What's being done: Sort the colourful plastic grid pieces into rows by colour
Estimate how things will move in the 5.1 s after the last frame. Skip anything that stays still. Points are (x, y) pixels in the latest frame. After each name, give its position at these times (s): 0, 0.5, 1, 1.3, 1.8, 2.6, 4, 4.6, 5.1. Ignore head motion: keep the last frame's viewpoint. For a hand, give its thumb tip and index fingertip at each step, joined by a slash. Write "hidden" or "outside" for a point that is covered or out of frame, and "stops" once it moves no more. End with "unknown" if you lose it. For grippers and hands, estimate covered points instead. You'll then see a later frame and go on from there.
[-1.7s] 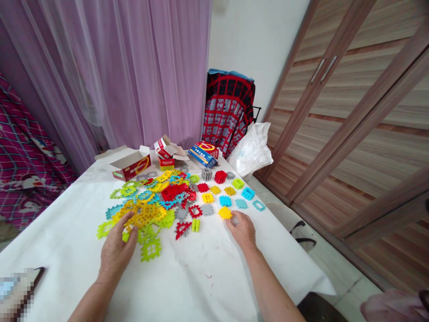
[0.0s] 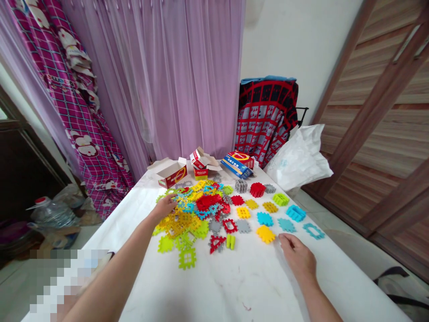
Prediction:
yellow square frame piece: hidden (174, 206) (222, 233) (225, 236) hidden hidden hidden hidden hidden
left hand: (179, 202)/(177, 198) (177, 210)/(178, 203) (221, 232)/(217, 222) (223, 234)/(219, 224) (191, 228)/(189, 221) (175, 233)/(172, 223) unknown
right hand: (281, 235)/(279, 237) (281, 235)/(277, 236) (242, 244)/(246, 228) (227, 248)/(231, 228) (246, 221)/(253, 215) (243, 215)/(250, 214) (250, 223)/(244, 219) (247, 222)/(242, 220) (260, 221)/(255, 217)

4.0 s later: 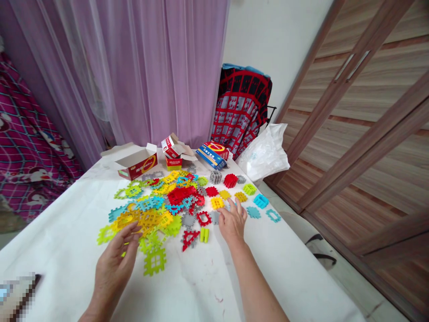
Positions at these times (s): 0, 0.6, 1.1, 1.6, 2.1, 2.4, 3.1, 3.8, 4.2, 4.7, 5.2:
yellow square frame piece: hidden hidden hidden hidden hidden (235, 222) (237, 221) (236, 222) (237, 222) (250, 221) (250, 220)
right hand: (223, 214)/(218, 211) (221, 214)/(215, 212) (232, 212)/(228, 209) (216, 209)/(216, 205) (216, 210)/(216, 205) (243, 212)/(241, 205) (237, 228)/(240, 219) (239, 230)/(240, 221) (238, 230)/(240, 221) (251, 228)/(254, 220) (249, 227)/(253, 220)

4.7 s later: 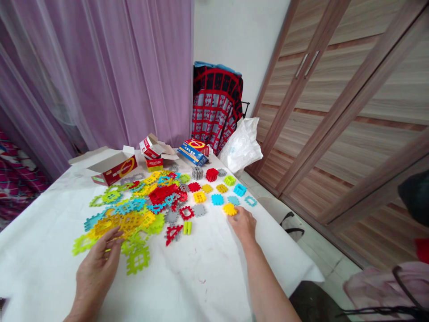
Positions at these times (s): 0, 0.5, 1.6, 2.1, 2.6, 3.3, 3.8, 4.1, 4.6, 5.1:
yellow square grid piece: (147, 217) (147, 217) (147, 217) (147, 217) (147, 217) (169, 214) (202, 220) (203, 220) (228, 210) (230, 208)
left hand: (121, 240)/(119, 230) (120, 240)/(119, 229) (99, 246)/(101, 236) (104, 246)/(107, 235) (106, 246)/(108, 236) (114, 246)/(117, 236) (123, 244)/(126, 234) (121, 244)/(122, 234) (118, 247)/(117, 236) (118, 246)/(116, 236)
right hand: (231, 216)/(234, 209) (230, 216)/(233, 208) (231, 220)/(229, 219) (178, 226)/(173, 222) (154, 220)/(152, 220) (174, 211)/(168, 207) (209, 215)/(203, 208) (203, 227)/(207, 218) (229, 213)/(231, 209) (233, 208)/(237, 206)

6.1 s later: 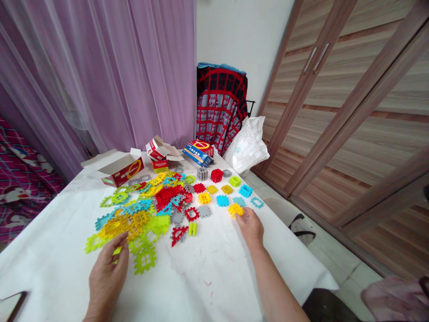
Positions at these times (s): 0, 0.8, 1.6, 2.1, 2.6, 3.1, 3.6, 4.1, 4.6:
left hand: (128, 245)/(127, 236) (126, 243)/(126, 237) (127, 243)/(126, 237) (127, 244)/(126, 236) (127, 244)/(126, 236) (127, 244)/(127, 236) (122, 243)/(124, 237) (121, 243)/(126, 237) (125, 220)/(125, 213)
right hand: (238, 215)/(242, 209) (252, 214)/(248, 212) (250, 220)/(246, 216) (247, 218)/(243, 215) (245, 218)/(241, 215) (244, 218)/(240, 217) (247, 218)/(243, 217) (216, 227)/(209, 225) (212, 226)/(205, 225)

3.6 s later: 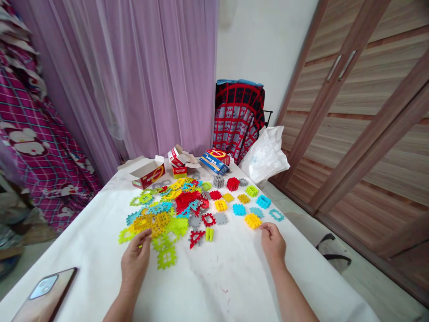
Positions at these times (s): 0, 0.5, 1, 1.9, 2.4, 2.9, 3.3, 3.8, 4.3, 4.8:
translucent blue square grid piece: hidden hidden hidden (168, 213) (195, 227) (209, 223) (249, 215) (279, 211) stops
left hand: (149, 237)/(149, 233) (148, 237)/(150, 233) (151, 217)/(151, 212) (166, 212)/(164, 210) (191, 223)/(186, 221) (185, 221)/(183, 221) (174, 220)/(171, 219) (171, 220)/(169, 221) stops
right hand: (266, 230)/(262, 227) (233, 234)/(226, 231) (229, 233)/(222, 231) (228, 232)/(222, 229) (198, 237)/(200, 222) (212, 234)/(216, 223) (249, 223)/(254, 218) (282, 216)/(286, 214) stops

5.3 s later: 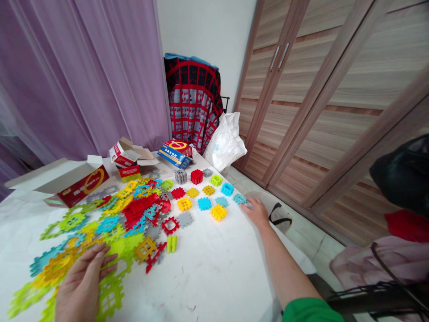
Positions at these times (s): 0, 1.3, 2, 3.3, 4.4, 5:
bright blue square grid piece: (107, 224) (107, 224) (107, 224) (125, 257) (119, 256) (128, 260)
left hand: (104, 249)/(106, 248) (88, 255)/(90, 250) (36, 284)/(44, 271) (106, 271)/(110, 268) (101, 271)/(105, 274) (110, 272)/(117, 275)
right hand: (242, 204)/(244, 199) (250, 202)/(249, 202) (122, 240)/(115, 237) (130, 249)/(133, 245) (125, 275)/(125, 249) (137, 271)/(132, 246)

